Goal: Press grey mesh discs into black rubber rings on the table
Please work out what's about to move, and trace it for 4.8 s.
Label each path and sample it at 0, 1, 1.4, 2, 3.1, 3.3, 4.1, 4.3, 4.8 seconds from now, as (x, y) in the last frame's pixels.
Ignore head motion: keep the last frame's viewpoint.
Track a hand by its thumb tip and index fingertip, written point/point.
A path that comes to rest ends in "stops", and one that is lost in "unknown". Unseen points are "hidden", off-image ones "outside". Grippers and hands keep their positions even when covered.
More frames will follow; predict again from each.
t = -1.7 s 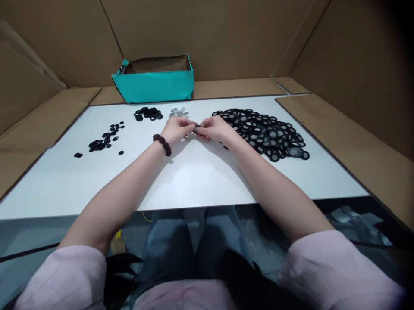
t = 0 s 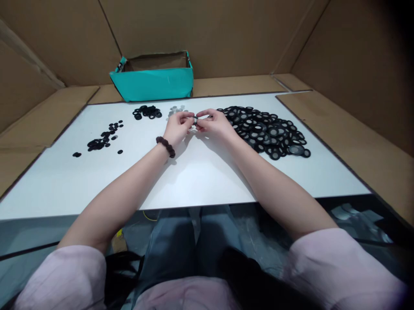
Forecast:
black rubber ring with mesh: (195, 120) (191, 121) (195, 130) hidden hidden hidden hidden hidden hidden
grey mesh disc: hidden hidden hidden hidden hidden hidden hidden (176, 110) (191, 116)
left hand: (193, 120)/(194, 118) (197, 126)/(196, 124) (197, 134)/(194, 133) (137, 116)/(137, 114) (160, 118)/(164, 114) (170, 117)/(168, 117) (171, 113)/(174, 116) (173, 111)/(176, 111) (189, 117)/(190, 115)
right hand: (190, 123)/(196, 119) (191, 127)/(189, 121) (194, 126)/(190, 128) (229, 105)/(223, 109) (196, 115)/(199, 123) (189, 121)/(191, 129) (191, 120)/(192, 127) (196, 119)/(197, 120) (193, 117)/(194, 119)

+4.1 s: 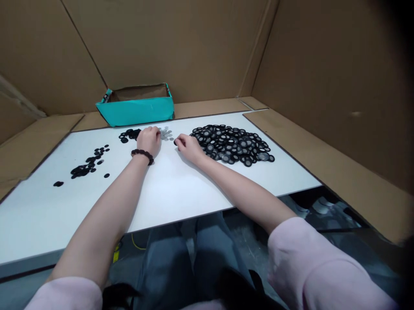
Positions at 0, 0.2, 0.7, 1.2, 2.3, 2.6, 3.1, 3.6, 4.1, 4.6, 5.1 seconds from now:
black rubber ring: (175, 142) (182, 137) (178, 136) (180, 139) (180, 141) (180, 144) (181, 143) (180, 144) (179, 143) (180, 145) (180, 141)
grey mesh disc: hidden (162, 132) (176, 136) (177, 139) (180, 142) (179, 145) (181, 144) (180, 144) (179, 143) (180, 145) (180, 141)
left hand: (158, 135)/(160, 137) (159, 133)/(162, 133) (174, 137)/(174, 136) (176, 142)/(179, 141) (176, 142)/(181, 139) (176, 143)/(183, 142) (178, 144)/(181, 144) (179, 143)/(180, 143) (177, 143)/(181, 141) (179, 145)/(178, 147) (178, 142)/(181, 140)

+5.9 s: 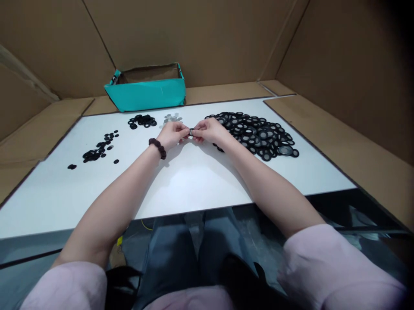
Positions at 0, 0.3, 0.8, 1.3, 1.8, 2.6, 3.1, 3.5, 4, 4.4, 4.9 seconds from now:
left hand: (189, 131)/(188, 135) (190, 130)/(189, 132) (189, 130)/(191, 127) (191, 134)/(192, 133) (191, 133)/(189, 132) (192, 133)/(191, 132) (192, 132)/(190, 130) (190, 130)/(191, 128) (188, 129)/(189, 130) (190, 133)/(190, 124) (191, 135)/(193, 126)

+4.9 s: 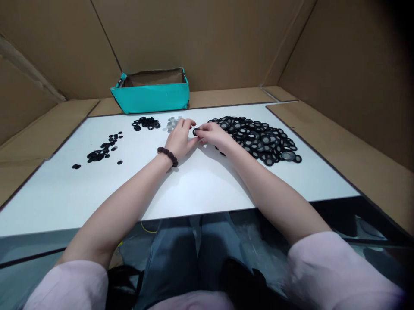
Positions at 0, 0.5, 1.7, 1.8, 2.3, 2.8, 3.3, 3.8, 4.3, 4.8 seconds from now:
black rubber ring: (196, 132) (195, 134) (194, 134) (196, 134) (214, 119) hidden hidden hidden hidden hidden
grey mesh disc: hidden hidden hidden hidden hidden hidden hidden hidden (166, 124) (190, 123)
left hand: (194, 138)/(196, 129) (193, 139)/(198, 131) (193, 140)/(197, 131) (193, 140)/(199, 133) (148, 120)/(140, 126) (147, 114)/(141, 123) (188, 126)/(191, 124) (162, 128)/(164, 129) (163, 127)/(166, 126) (187, 125)/(188, 123)
right hand: (193, 134)/(195, 136) (194, 136)/(196, 137) (194, 136)/(196, 139) (194, 136)/(196, 138) (215, 119)/(210, 116) (215, 115)/(211, 118) (194, 120)/(198, 124) (195, 123)/(198, 126) (196, 122)/(200, 125) (195, 123)/(196, 126)

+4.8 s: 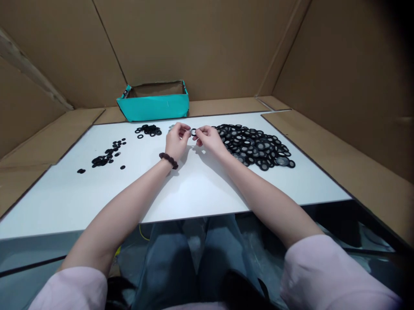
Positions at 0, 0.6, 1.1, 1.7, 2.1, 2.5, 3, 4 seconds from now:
black rubber ring: (193, 132) (195, 133) (195, 139) (195, 137) (193, 137) (194, 139) stops
grey mesh disc: (190, 131) (193, 133) (193, 140) (195, 138) (193, 137) (194, 139) stops
left hand: (187, 132)/(188, 131) (192, 137)/(193, 135) (191, 137)/(189, 140) (192, 136)/(191, 139) (189, 137)/(194, 134) (190, 138)/(195, 136) (191, 140)/(192, 142) (192, 140)/(195, 138)
right hand: (194, 131)/(195, 133) (194, 137)/(195, 139) (195, 140)/(196, 142) (195, 138)/(196, 140) (191, 139)/(193, 139) (194, 140)/(195, 141) (194, 143)/(196, 144) (191, 144)/(195, 143)

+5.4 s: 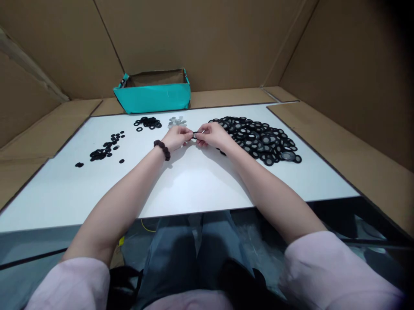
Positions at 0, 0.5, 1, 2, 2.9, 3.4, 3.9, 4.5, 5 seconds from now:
black rubber ring: (195, 135) (196, 132) (196, 132) (194, 134) (197, 126) (194, 127) (190, 127) (192, 131) (195, 136)
grey mesh disc: (195, 135) (196, 132) (196, 132) (194, 134) (197, 126) (194, 127) (190, 127) (192, 131) hidden
left hand: (194, 136)/(192, 138) (193, 133)/(196, 131) (192, 133)/(193, 133) (191, 131)/(192, 134) (192, 128)/(193, 129) (195, 128)/(193, 130) (190, 127)/(192, 129) (195, 134)/(195, 135) (194, 138)/(194, 139)
right hand: (195, 137)/(197, 138) (193, 135)/(196, 133) (194, 135)/(198, 134) (195, 136)/(197, 137) (195, 131)/(197, 130) (188, 131)/(196, 129) (191, 130)/(191, 126) (195, 133)/(189, 131) (196, 134)/(190, 134)

